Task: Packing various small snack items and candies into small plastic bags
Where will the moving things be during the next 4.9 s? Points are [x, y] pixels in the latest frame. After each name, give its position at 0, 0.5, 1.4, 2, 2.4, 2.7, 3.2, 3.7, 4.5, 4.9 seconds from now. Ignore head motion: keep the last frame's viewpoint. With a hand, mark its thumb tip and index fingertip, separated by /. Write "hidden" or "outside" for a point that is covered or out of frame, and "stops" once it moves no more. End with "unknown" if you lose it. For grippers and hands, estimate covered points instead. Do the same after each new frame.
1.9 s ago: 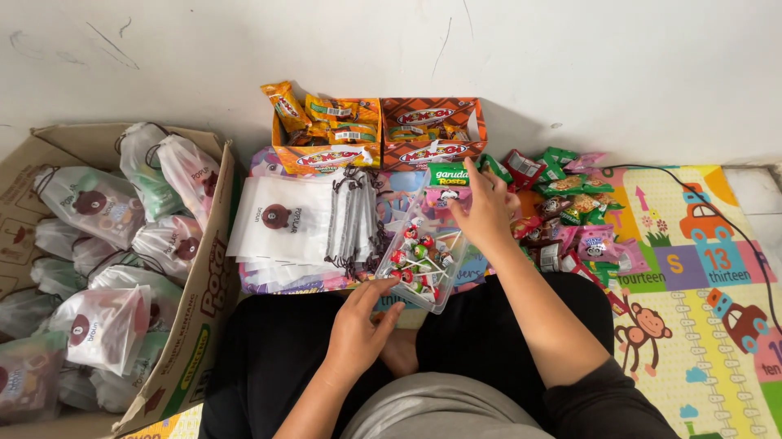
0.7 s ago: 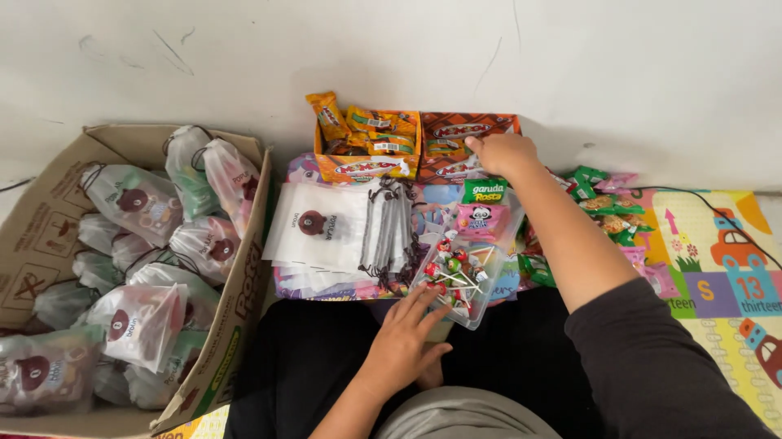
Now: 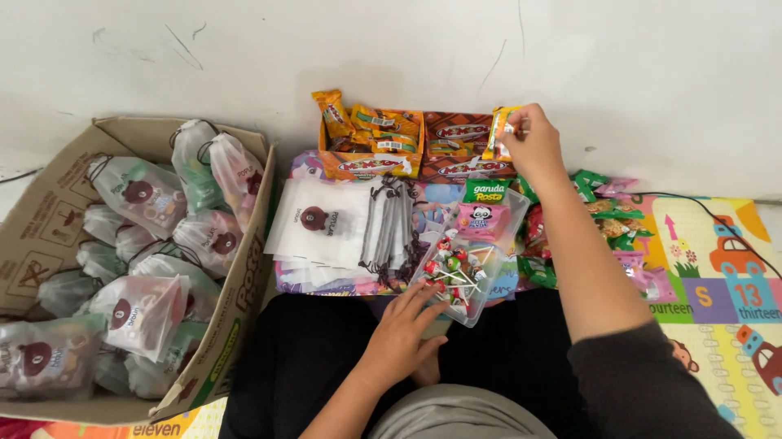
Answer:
orange Momogi snack bars: [501, 134] [463, 277] [475, 308] [484, 228] [482, 230] [481, 230] [493, 236] stops
frosted drawstring bag with brown bear: [326, 223] [326, 223] [326, 223] [326, 223] [326, 223] [326, 223] [337, 225] [416, 245] [433, 252] [420, 267]
left hand: [444, 339]/[447, 306] [444, 293]/[438, 258] [440, 302]/[435, 309] [401, 284]/[386, 263] [381, 281]/[373, 264] [372, 267]/[366, 250] [369, 262]/[370, 246] [455, 305]/[449, 286] [422, 288]/[430, 293] [425, 288]/[433, 241]
right hand: [500, 134]/[512, 126] [462, 293]/[448, 295] [461, 321]/[464, 294] [480, 234]/[484, 222] [481, 235]/[487, 219] [478, 237]/[485, 220] [464, 273]/[464, 264] [457, 274]/[457, 270] [488, 251]/[490, 251] [501, 186]/[497, 173]

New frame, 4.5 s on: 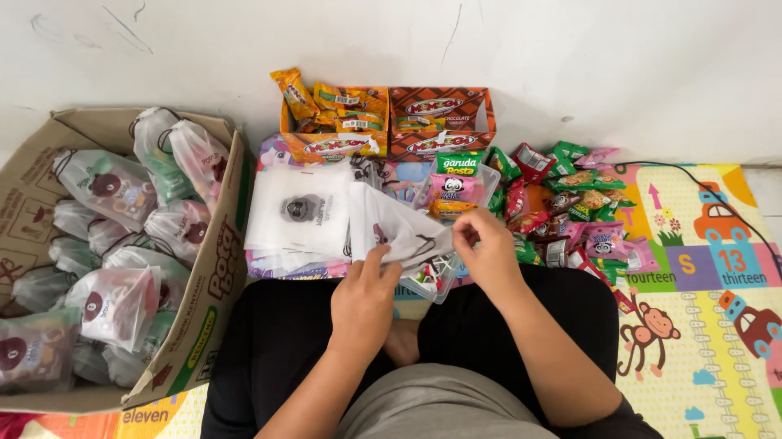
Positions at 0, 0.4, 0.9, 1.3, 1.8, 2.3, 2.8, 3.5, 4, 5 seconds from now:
green Garuda Rosta packet: [458, 165] [457, 166] [485, 166] [456, 254] [414, 244] [405, 246] [384, 284] [315, 278] [338, 264] hidden
pink Hello Panda packet: [453, 191] [453, 191] [453, 191] [453, 191] [453, 191] [453, 191] [453, 191] [450, 194] [477, 203] [377, 260]
frosted drawstring bag with brown bear: [393, 232] [378, 247] [388, 258] [393, 237] [380, 228] [424, 240] [417, 276] [336, 261] [365, 249] [401, 263]
left hand: [382, 268]/[390, 273] [384, 268]/[388, 220] [396, 276]/[397, 227] [397, 260]/[411, 221] [430, 281]/[447, 243] [437, 309]/[455, 262] [390, 294]/[382, 278] [299, 283]/[315, 272] [337, 266]/[338, 258] [407, 302]/[389, 265]
right hand: [453, 229]/[453, 228] [467, 163]/[462, 149] [492, 173]/[512, 155] [475, 245]/[471, 222] [446, 265]/[450, 235] [432, 275]/[431, 242] [442, 286]/[426, 270] [444, 205]/[455, 187] [478, 208]/[514, 183] [435, 283]/[410, 254]

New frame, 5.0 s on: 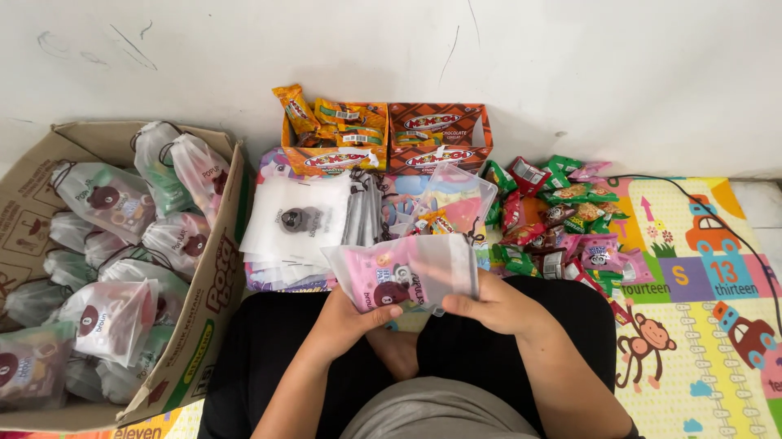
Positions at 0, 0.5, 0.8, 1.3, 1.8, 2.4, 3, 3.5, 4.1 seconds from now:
pink Hello Panda packet: [381, 272] [376, 275] [373, 278] [306, 267] [311, 277] [334, 269] [360, 278] [363, 289] [363, 290]
orange Momogi snack bars: [434, 224] [434, 224] [434, 224] [441, 229] [468, 216] [456, 282] [424, 263] [405, 277] [396, 276]
frosted drawstring bag with brown bear: [403, 274] [406, 280] [404, 282] [350, 279] [363, 294] [374, 278] [398, 278] [396, 286] [393, 289]
left hand: [409, 313]/[390, 276] [403, 306]/[386, 269] [397, 315]/[384, 274] [323, 293]/[321, 268] [327, 303]/[327, 261] [341, 293]/[343, 260] [378, 307]/[360, 267] [384, 319]/[348, 240] [380, 311]/[349, 249]
right hand: [438, 294]/[413, 265] [435, 297]/[422, 266] [434, 305]/[424, 282] [445, 229]/[445, 209] [466, 225]/[493, 188] [483, 294]/[468, 307] [458, 273]/[446, 260] [442, 278]/[433, 268] [412, 291]/[414, 278]

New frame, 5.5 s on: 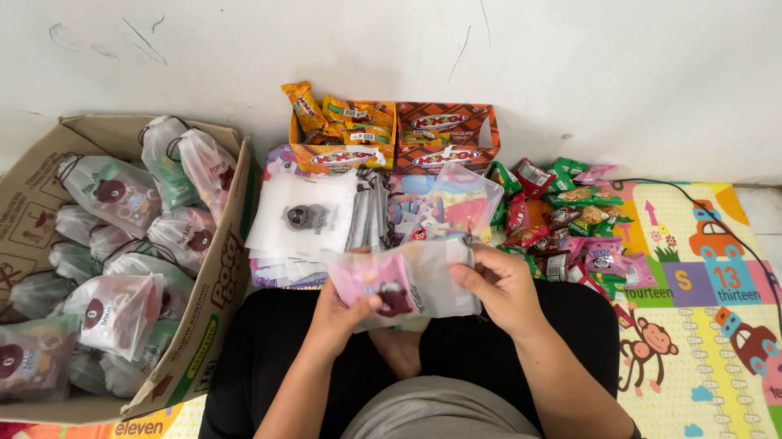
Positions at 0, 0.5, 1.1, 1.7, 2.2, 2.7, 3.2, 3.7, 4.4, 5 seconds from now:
green Garuda Rosta packet: hidden hidden [349, 330] [381, 315] hidden hidden hidden hidden hidden hidden
pink Hello Panda packet: [370, 282] [330, 272] [318, 321] [325, 295] [331, 273] [350, 278] [349, 276] [372, 271] hidden hidden
orange Momogi snack bars: hidden hidden [326, 287] [362, 284] hidden hidden hidden hidden hidden hidden
frosted drawstring bag with brown bear: [403, 280] [374, 268] [338, 329] [371, 305] [369, 269] [384, 276] [388, 277] [413, 252] [429, 260] [434, 264]
red lollipop: hidden hidden hidden [431, 262] [459, 225] hidden hidden hidden hidden hidden
left hand: [390, 298]/[372, 266] [354, 287]/[340, 257] [301, 289]/[334, 266] [321, 290]/[349, 278] [321, 271]/[340, 258] [353, 291]/[365, 256] [350, 288]/[366, 252] [364, 269]/[355, 246] [412, 280]/[385, 234] [378, 252]/[380, 244]
right hand: [450, 265]/[452, 273] [486, 233]/[478, 227] [437, 276]/[435, 248] [443, 260]/[442, 255] [491, 237]/[492, 232] [435, 288]/[437, 289] [449, 297]/[428, 291] [484, 268]/[504, 210] [449, 250]/[441, 240] [538, 240]/[469, 230]

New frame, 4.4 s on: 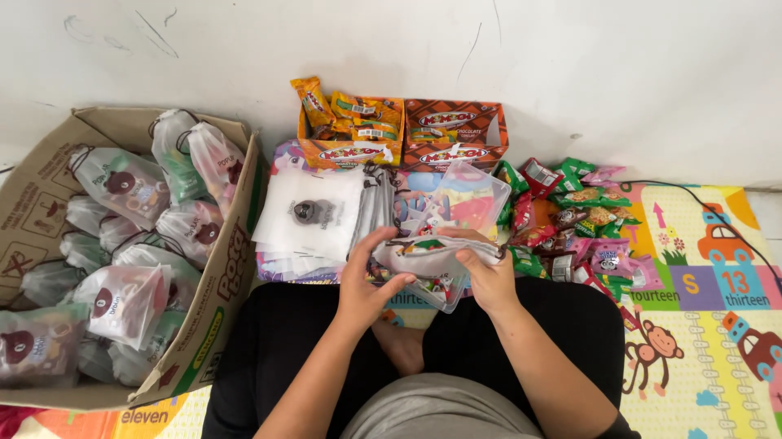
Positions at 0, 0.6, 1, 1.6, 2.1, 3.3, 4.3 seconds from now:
frosted drawstring bag with brown bear: [435, 257] [441, 261] [432, 258] [420, 270] [422, 302] [414, 334] [416, 345]
left hand: [418, 277]/[392, 231] [385, 248]/[387, 241] [328, 244]/[334, 241] [401, 295]/[366, 234] [412, 321]/[408, 276] [411, 381]/[401, 286] [413, 375]/[415, 321]
right hand: [456, 248]/[448, 238] [545, 240]/[476, 229] [575, 233]/[529, 217] [427, 278]/[431, 266] [579, 318]/[508, 264] [414, 337]/[417, 316] [414, 305]/[443, 317]

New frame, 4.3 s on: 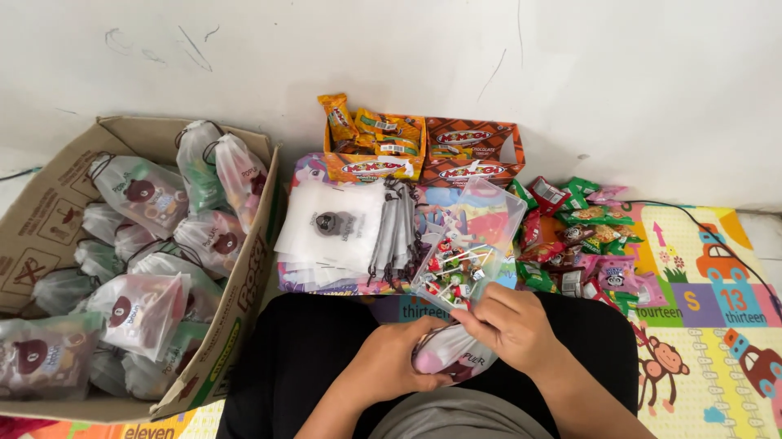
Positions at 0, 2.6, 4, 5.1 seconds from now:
frosted drawstring bag with brown bear: [453, 352] hidden [194, 297] [194, 297]
pink Hello Panda packet: hidden [617, 223] [500, 203] [492, 211]
red Garuda Rosta packet: [541, 237] [541, 237] [541, 237] [516, 248]
left hand: [447, 383]/[447, 329] [284, 283]/[264, 270] [445, 309]/[451, 277] [464, 295]/[444, 250]
right hand: [456, 312]/[484, 323] [637, 254]/[624, 244] [513, 206]/[531, 179] [523, 261]/[537, 226]

